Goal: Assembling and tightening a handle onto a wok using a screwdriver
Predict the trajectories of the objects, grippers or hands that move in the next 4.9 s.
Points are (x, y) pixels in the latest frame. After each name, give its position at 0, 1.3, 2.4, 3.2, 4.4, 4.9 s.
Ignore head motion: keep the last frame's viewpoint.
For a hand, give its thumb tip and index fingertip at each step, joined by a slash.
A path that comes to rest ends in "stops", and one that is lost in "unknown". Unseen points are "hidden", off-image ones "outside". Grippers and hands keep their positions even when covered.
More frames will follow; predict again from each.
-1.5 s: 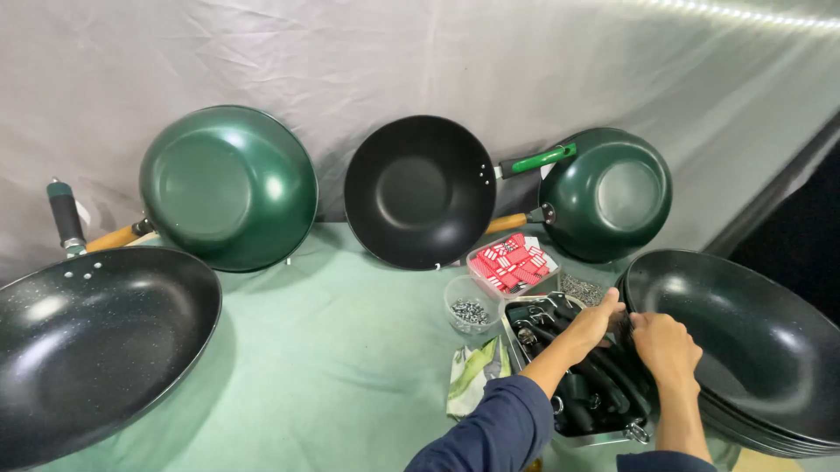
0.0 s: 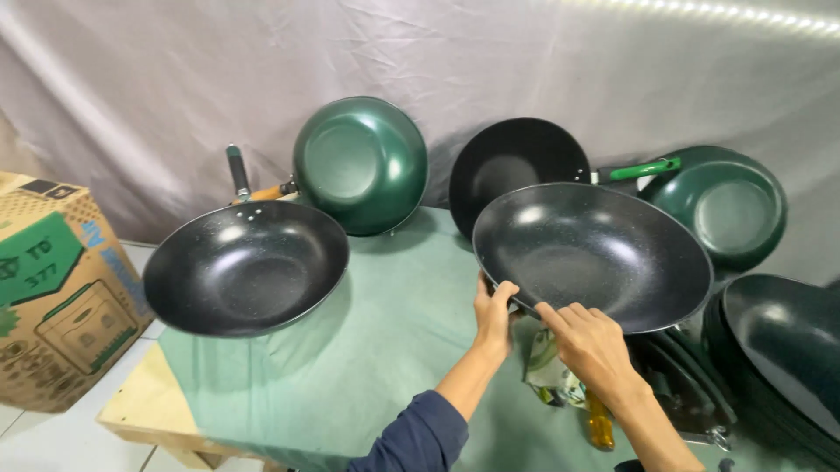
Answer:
green wok with dark interior: (591, 257) (469, 254) (434, 276) stops
black handle with metal bracket: hidden hidden hidden hidden (631, 284) (465, 380)
left hand: (511, 290)/(498, 259) (444, 315)/(460, 309) (436, 337)/(436, 323) (418, 320)/(435, 315) (442, 329)/(453, 325) (438, 326)/(444, 336)
right hand: (558, 323)/(543, 306) (466, 277)/(448, 244) (463, 311)/(464, 279) (614, 310)/(617, 290) (623, 279)/(633, 257) (475, 340)/(488, 324)

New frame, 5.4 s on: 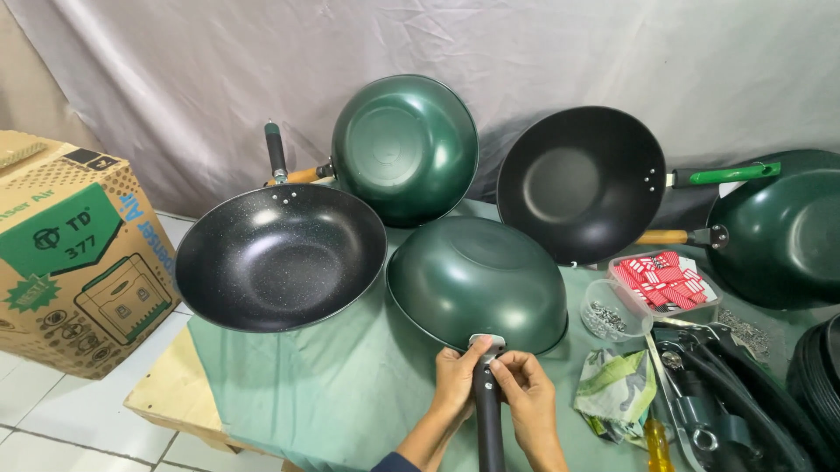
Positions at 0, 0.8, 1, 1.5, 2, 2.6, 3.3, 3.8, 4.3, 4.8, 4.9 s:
left hand: (485, 339)/(496, 346) (462, 333)/(485, 350) (459, 334)/(479, 348) (462, 336)/(484, 351) (460, 336)/(482, 352) (461, 337)/(482, 349) (477, 347)/(485, 357) stops
right hand: (497, 368)/(498, 365) (464, 418)/(476, 395) (462, 418)/(475, 395) (458, 420)/(470, 398) (460, 419)/(473, 396) (457, 420)/(470, 395) (459, 418)/(470, 393) (492, 424)/(480, 390) (623, 302)/(617, 293) (595, 310)/(589, 306) (594, 310)/(589, 306)

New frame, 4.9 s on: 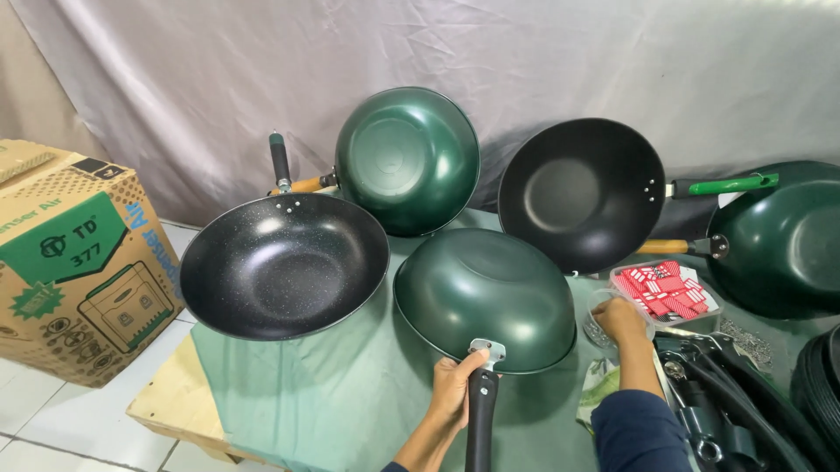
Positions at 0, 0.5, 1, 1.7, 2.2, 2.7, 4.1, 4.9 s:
small silver screw: hidden (606, 306) (518, 390) hidden hidden hidden hidden hidden
left hand: (482, 355)/(487, 364) (480, 344)/(483, 353) stops
right hand: (598, 319)/(594, 314) (617, 312)/(612, 304) (528, 392)/(517, 386) (507, 342)/(502, 329) (505, 346)/(498, 335) (546, 419)/(534, 405) (597, 368)/(586, 373) (604, 313)/(615, 312)

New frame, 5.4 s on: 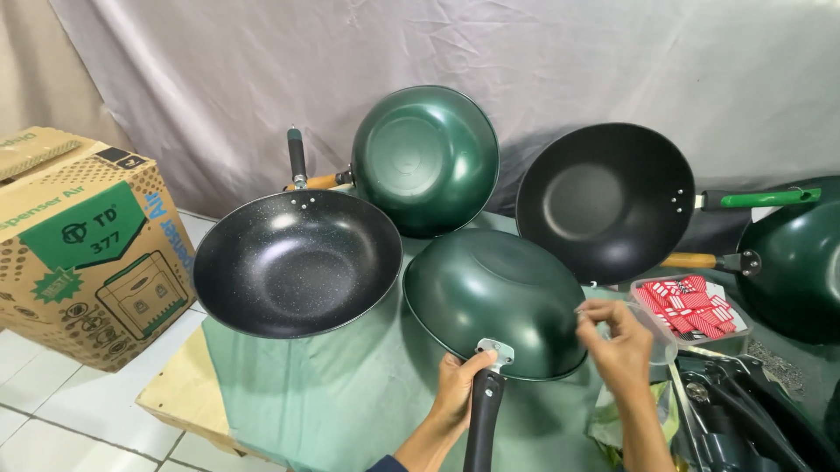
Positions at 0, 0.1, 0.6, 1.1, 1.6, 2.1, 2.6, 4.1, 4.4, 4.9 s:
black handle with metal bracket: (483, 416) (484, 416) (482, 414) (478, 414) (480, 415) (481, 415) (484, 420) (480, 443) (478, 441) (475, 438)
small silver nut: (577, 312) (535, 331) hidden hidden hidden hidden hidden hidden hidden hidden
left hand: (488, 356)/(487, 359) (489, 355)/(488, 358) (487, 353)/(487, 357) (480, 349)/(481, 361) (482, 351)/(482, 352) (483, 352)/(482, 351) (485, 353)/(484, 366) (484, 353)/(483, 344) (486, 354)/(483, 347) (486, 350)/(482, 338)
right hand: (582, 323)/(585, 324) (538, 345)/(543, 338) (521, 356)/(509, 342) (501, 357)/(502, 340) (503, 354)/(498, 340) (497, 367)/(485, 347) (499, 364)/(489, 348) (505, 343)/(495, 341) (501, 351)/(495, 333) (533, 352)/(500, 348)

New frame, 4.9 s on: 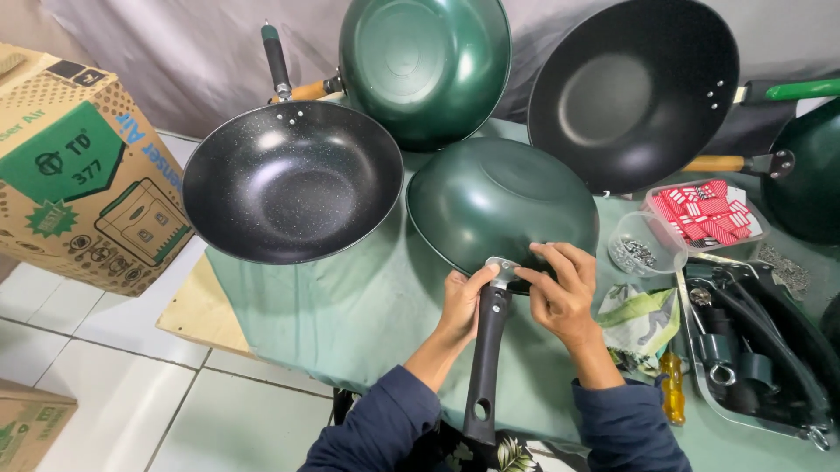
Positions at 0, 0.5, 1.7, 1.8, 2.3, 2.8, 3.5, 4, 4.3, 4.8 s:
right hand: (548, 272)/(513, 269) (516, 265)/(503, 256) (521, 265)/(519, 258) (520, 267)/(524, 259) (554, 273)/(522, 265) (527, 262)/(517, 260) (518, 262)/(518, 259) (533, 260)/(538, 247) (654, 237)/(645, 229) (638, 251)/(630, 248)

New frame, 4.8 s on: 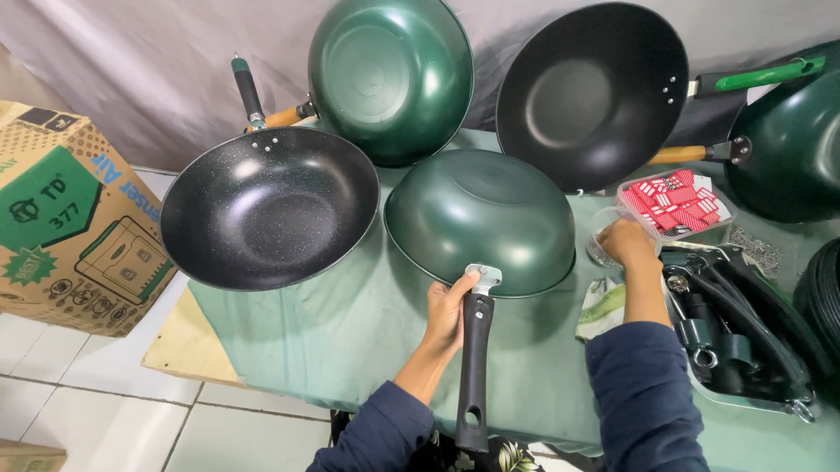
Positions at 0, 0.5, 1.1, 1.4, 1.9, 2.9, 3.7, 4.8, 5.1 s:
right hand: (606, 243)/(598, 241) (580, 273)/(582, 278) (500, 277)/(497, 268) (494, 279)/(489, 263) (499, 281)/(495, 264) (509, 307)/(507, 314) (617, 226)/(619, 227) (499, 276)/(492, 268) (495, 275)/(490, 271)

